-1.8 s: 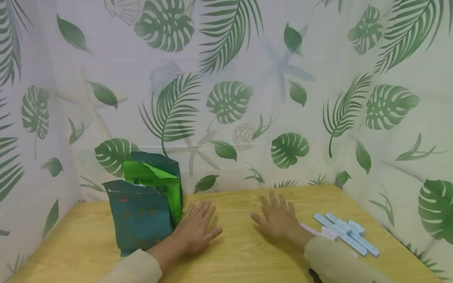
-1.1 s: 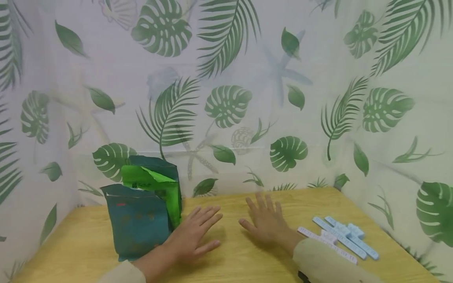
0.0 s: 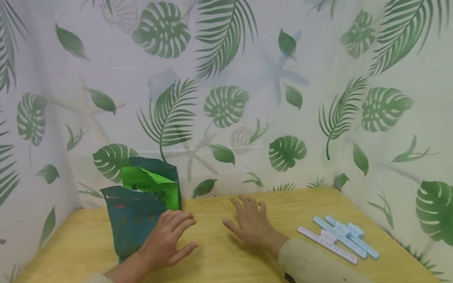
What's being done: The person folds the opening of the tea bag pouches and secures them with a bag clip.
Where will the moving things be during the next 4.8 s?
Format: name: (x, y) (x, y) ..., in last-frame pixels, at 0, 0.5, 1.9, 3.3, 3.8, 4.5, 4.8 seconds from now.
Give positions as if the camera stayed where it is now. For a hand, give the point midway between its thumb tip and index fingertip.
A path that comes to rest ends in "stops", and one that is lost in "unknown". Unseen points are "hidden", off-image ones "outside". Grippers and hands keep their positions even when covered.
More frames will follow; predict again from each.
dark teal tea pouch: (135, 223) (135, 223) (135, 223) (135, 223) (135, 223) (140, 227) (144, 226)
left hand: (207, 224) (196, 226) (174, 221) (138, 220) (126, 213) (141, 218) (145, 218)
right hand: (234, 203) (227, 205) (211, 210) (183, 221) (180, 226) (183, 228) (185, 227)

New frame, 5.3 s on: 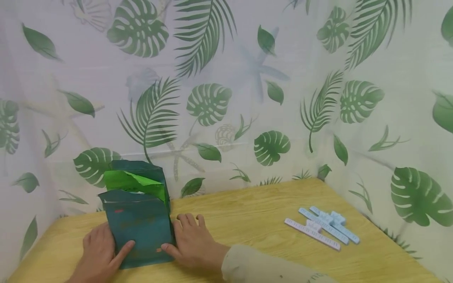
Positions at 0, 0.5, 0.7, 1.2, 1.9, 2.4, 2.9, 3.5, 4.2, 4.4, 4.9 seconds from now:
dark teal tea pouch: (139, 230) (152, 228) (155, 227) (162, 223) (174, 221) (184, 219) (197, 215) (203, 215) stops
left hand: (141, 221) (150, 221) (153, 220) (160, 217) (171, 216) (181, 214) (192, 213) (196, 207) (205, 176) (210, 176) (213, 180)
right hand: (180, 225) (189, 225) (192, 223) (198, 220) (208, 218) (217, 217) (227, 215) (232, 207) (225, 184) stops

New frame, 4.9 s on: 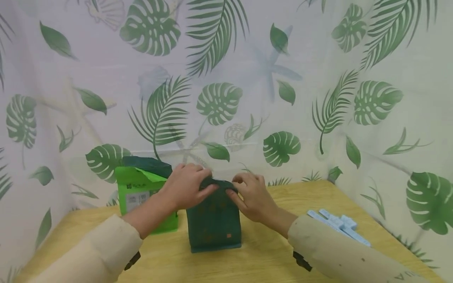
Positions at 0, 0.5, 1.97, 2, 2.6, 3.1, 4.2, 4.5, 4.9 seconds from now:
dark teal tea pouch: (214, 216) (214, 216) (220, 221) (219, 221) (222, 224) stops
light purple bag clip: (321, 235) (321, 235) (321, 235) (321, 235) (320, 238) (313, 237) (274, 205) (270, 205) (262, 205)
left hand: (222, 180) (224, 183) (226, 189) (227, 189) (229, 189) stops
right hand: (235, 187) (234, 186) (288, 202) (291, 205) (318, 224) (307, 222) (275, 197) (273, 196) (266, 195)

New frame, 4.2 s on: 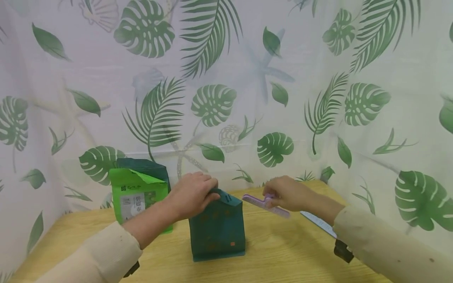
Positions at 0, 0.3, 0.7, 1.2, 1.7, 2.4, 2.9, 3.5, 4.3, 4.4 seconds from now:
light purple bag clip: (267, 204) (263, 204) (255, 204) (244, 203) (235, 201) (228, 194) stops
left hand: (224, 192) (224, 192) (224, 192) (227, 190) (227, 191) (226, 185) (211, 186) (202, 205) (208, 224) (208, 224)
right hand: (269, 196) (267, 196) (260, 195) (251, 194) (242, 192) (233, 185) (242, 197) (245, 213) (245, 232) (244, 231)

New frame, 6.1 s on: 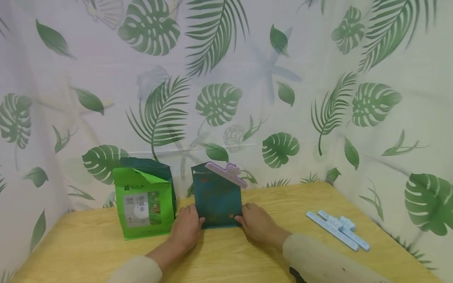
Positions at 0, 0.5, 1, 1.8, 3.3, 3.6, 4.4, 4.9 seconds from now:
dark teal tea pouch: (217, 197) (217, 189) (219, 185) (218, 180) (224, 181) stops
bright green tea pouch: (144, 203) (144, 203) (144, 203) (144, 203) (144, 203) (144, 203) (145, 207) (155, 208)
light purple bag clip: (227, 173) (226, 167) (225, 163) (224, 159) stops
left hand: (209, 210) (209, 203) (210, 199) (212, 206) (163, 227) (148, 231) (144, 224) (153, 223)
right hand: (246, 212) (245, 203) (245, 199) (240, 203) (210, 217) (199, 218) (187, 226) (195, 228)

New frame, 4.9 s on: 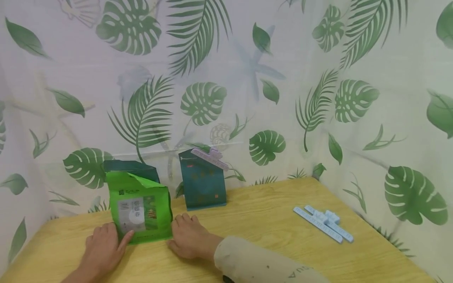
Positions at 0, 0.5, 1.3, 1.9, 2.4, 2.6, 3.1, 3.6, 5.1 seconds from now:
bright green tea pouch: (140, 208) (149, 208) (163, 208) (171, 208) (177, 207) (181, 207) (187, 207) (194, 206) (204, 205)
left hand: (140, 224) (148, 225) (161, 224) (169, 224) (175, 222) (177, 221) (183, 222) (189, 221) (195, 225)
right hand: (183, 227) (191, 228) (202, 226) (209, 226) (215, 225) (217, 224) (223, 223) (229, 222) (237, 220)

